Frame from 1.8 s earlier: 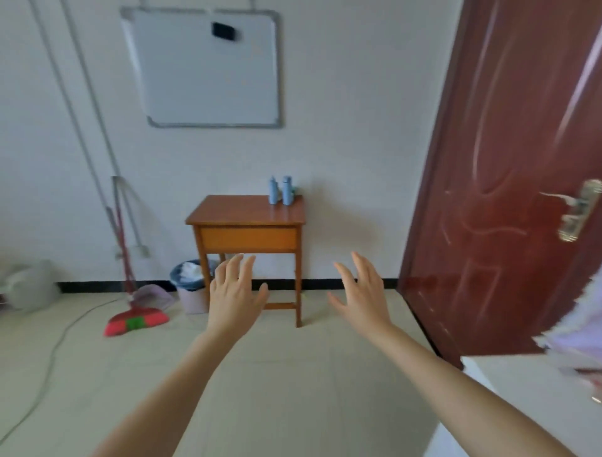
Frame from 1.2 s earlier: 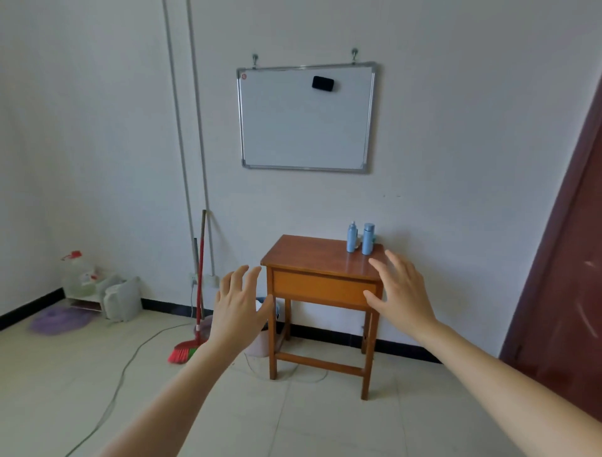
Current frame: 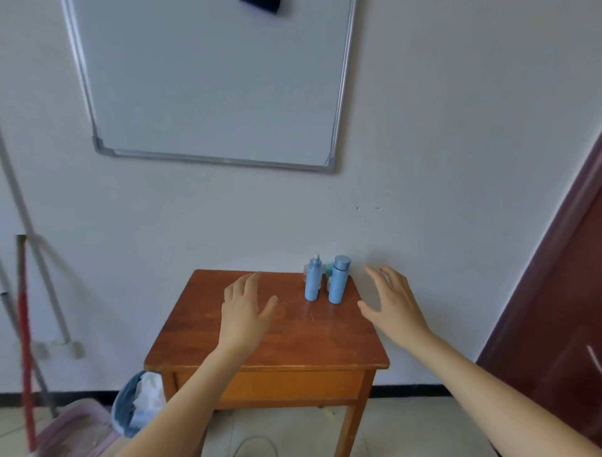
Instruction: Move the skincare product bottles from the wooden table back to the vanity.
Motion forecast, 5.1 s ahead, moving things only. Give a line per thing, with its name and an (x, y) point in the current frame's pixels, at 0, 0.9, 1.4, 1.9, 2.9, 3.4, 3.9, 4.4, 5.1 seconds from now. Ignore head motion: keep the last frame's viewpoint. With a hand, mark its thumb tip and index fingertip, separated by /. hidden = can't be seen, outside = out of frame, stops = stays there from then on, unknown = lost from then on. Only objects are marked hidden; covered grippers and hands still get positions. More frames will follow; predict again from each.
blue pump bottle: (313, 279) (313, 279) (313, 275) (320, 273) outside hidden hidden hidden hidden
left hand: (272, 293)/(259, 267) (318, 277)/(304, 263) (321, 277)/(311, 266) (326, 279)/(324, 259) outside unknown
right hand: (357, 297)/(365, 262) (337, 274)/(343, 258) (332, 275)/(341, 254) (338, 283)/(351, 261) unknown

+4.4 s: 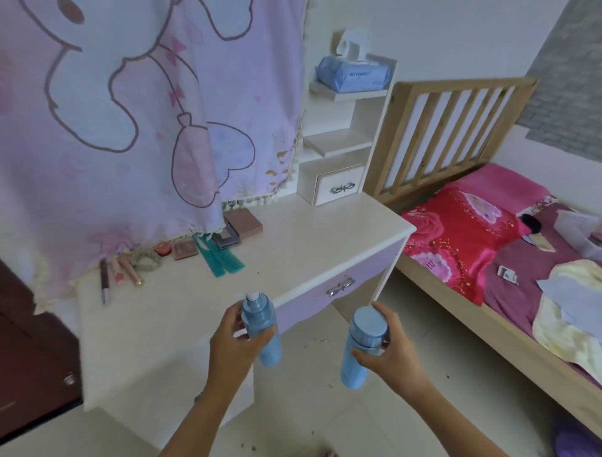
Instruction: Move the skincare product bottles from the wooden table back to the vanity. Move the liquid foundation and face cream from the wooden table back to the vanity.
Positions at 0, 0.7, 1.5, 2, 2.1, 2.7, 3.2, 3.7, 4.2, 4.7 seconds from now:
blue pump bottle: (262, 330) (299, 228) (265, 178) (260, 181) (260, 183) (261, 189) (261, 189) (261, 189) hidden hidden
blue bottle with round cap: (363, 345) (344, 232) (292, 177) (290, 180) (290, 180) (289, 182) (289, 182) (289, 182) hidden hidden
left hand: (271, 331)/(256, 302) (306, 229)/(293, 213) (275, 183)/(263, 172) (270, 188)/(259, 171) (270, 188)/(258, 175) (273, 191)/(258, 189) (329, 190)/(318, 183) (334, 222)/(313, 213) unknown
right hand: (349, 351)/(366, 307) (336, 238)/(344, 207) (285, 179)/(292, 161) (282, 180)/(290, 167) (282, 180)/(290, 166) (299, 176)/(306, 159) (373, 186)/(366, 177) (370, 199)/(353, 191) outside unknown

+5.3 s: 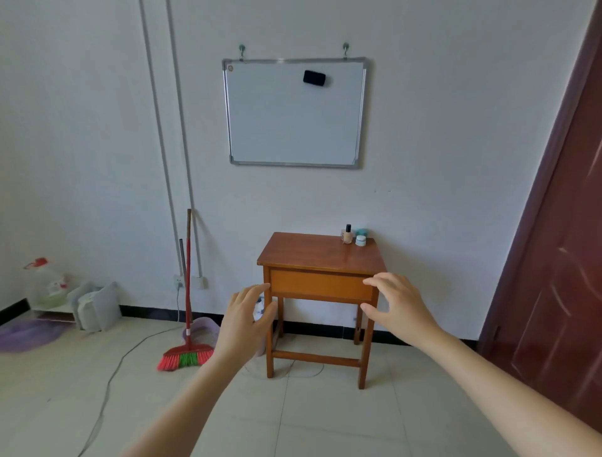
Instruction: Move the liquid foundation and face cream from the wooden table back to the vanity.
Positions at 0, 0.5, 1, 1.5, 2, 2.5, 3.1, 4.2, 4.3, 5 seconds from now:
foundation bottle with black cap: (347, 235) (347, 235) (347, 235) (347, 235) (347, 235) (347, 235) (346, 235) (366, 239) (369, 246) (356, 328)
small cream jar with white lid: (360, 240) (360, 240) (360, 240) (360, 240) (360, 240) (360, 240) (360, 241) (377, 257) (377, 266) (327, 398)
left hand: (274, 299)/(268, 278) (264, 261)/(261, 252) (296, 247)/(295, 242) (329, 230)/(328, 228) (332, 234)/(330, 233) (351, 238)/(344, 233) (350, 239)/(347, 235) (365, 246)/(369, 238) (367, 253)/(372, 245) (336, 336)/(356, 336)
right hand: (360, 298)/(360, 274) (322, 261)/(324, 248) (336, 248)/(339, 238) (357, 236)/(360, 229) (352, 236)/(355, 232) (357, 240)/(364, 234) (356, 243)/(360, 237) (368, 257)/(382, 250) (369, 265)/(384, 258) (319, 386)/(344, 386)

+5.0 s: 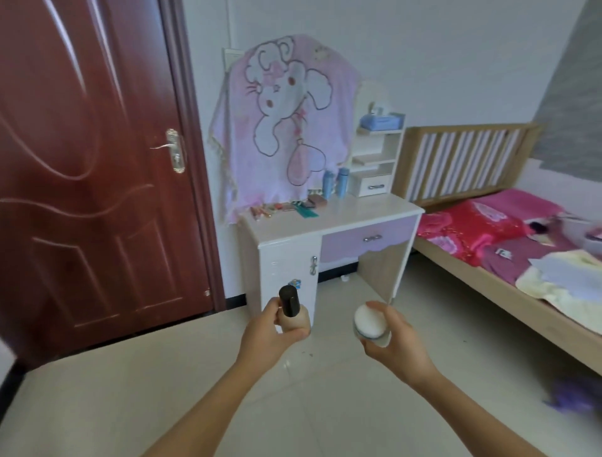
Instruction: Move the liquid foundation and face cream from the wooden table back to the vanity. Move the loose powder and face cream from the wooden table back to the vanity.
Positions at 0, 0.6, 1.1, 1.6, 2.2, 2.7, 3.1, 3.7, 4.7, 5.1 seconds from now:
foundation bottle with black cap: (293, 312) (341, 233) (363, 224) (374, 212) (346, 189) (339, 187) (330, 187) (324, 193) stops
small cream jar with white lid: (372, 324) (404, 249) (422, 237) (411, 217) (378, 191) (362, 187) (349, 189) (337, 191) (342, 182) hidden
left hand: (306, 336)/(294, 317) (350, 245)/(343, 234) (372, 234)/(365, 226) (380, 217)/(373, 213) (350, 195)/(347, 188) (343, 193)/(341, 186) (334, 188)/(328, 187) (327, 194)/(322, 195) (324, 203)/(316, 205) (360, 207)/(352, 206)
right hand: (361, 341)/(364, 305) (397, 260)/(401, 238) (413, 247)/(418, 232) (407, 226)/(407, 214) (375, 199)/(376, 188) (359, 193)/(358, 190) (345, 196)/(342, 190) (336, 203)/(332, 195) (333, 209)/(325, 197) (356, 208)/(344, 201)

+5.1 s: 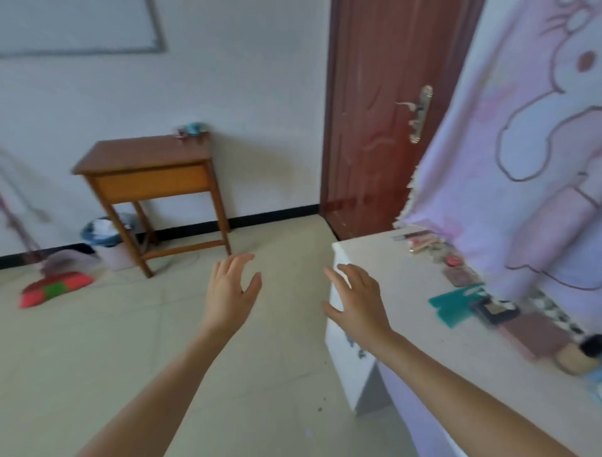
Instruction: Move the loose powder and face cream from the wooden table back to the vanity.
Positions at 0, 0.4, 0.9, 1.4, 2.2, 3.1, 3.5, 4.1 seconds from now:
left hand: (257, 269)/(251, 251) outside (12, 124)/(5, 101) (63, 126)/(58, 114) (101, 110)/(100, 104) (151, 126)/(150, 126) (174, 134)/(171, 132) (186, 132)/(181, 127)
right hand: (321, 306)/(327, 275) (127, 249)/(128, 204) (116, 128)/(108, 88) (139, 116)/(138, 96) (158, 99)/(158, 84) (181, 128)/(186, 124) (193, 134)/(200, 129) (190, 133)/(197, 125)

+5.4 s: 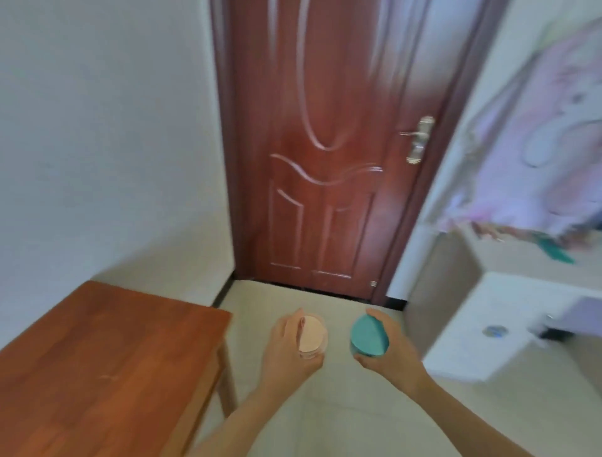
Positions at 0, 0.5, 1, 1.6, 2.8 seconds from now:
pink loose powder jar: (309, 335) outside outside outside outside
teal cream jar: (369, 336) outside outside outside outside
left hand: (325, 352)/(301, 307) outside outside outside outside
right hand: (352, 357)/(363, 311) outside outside outside outside

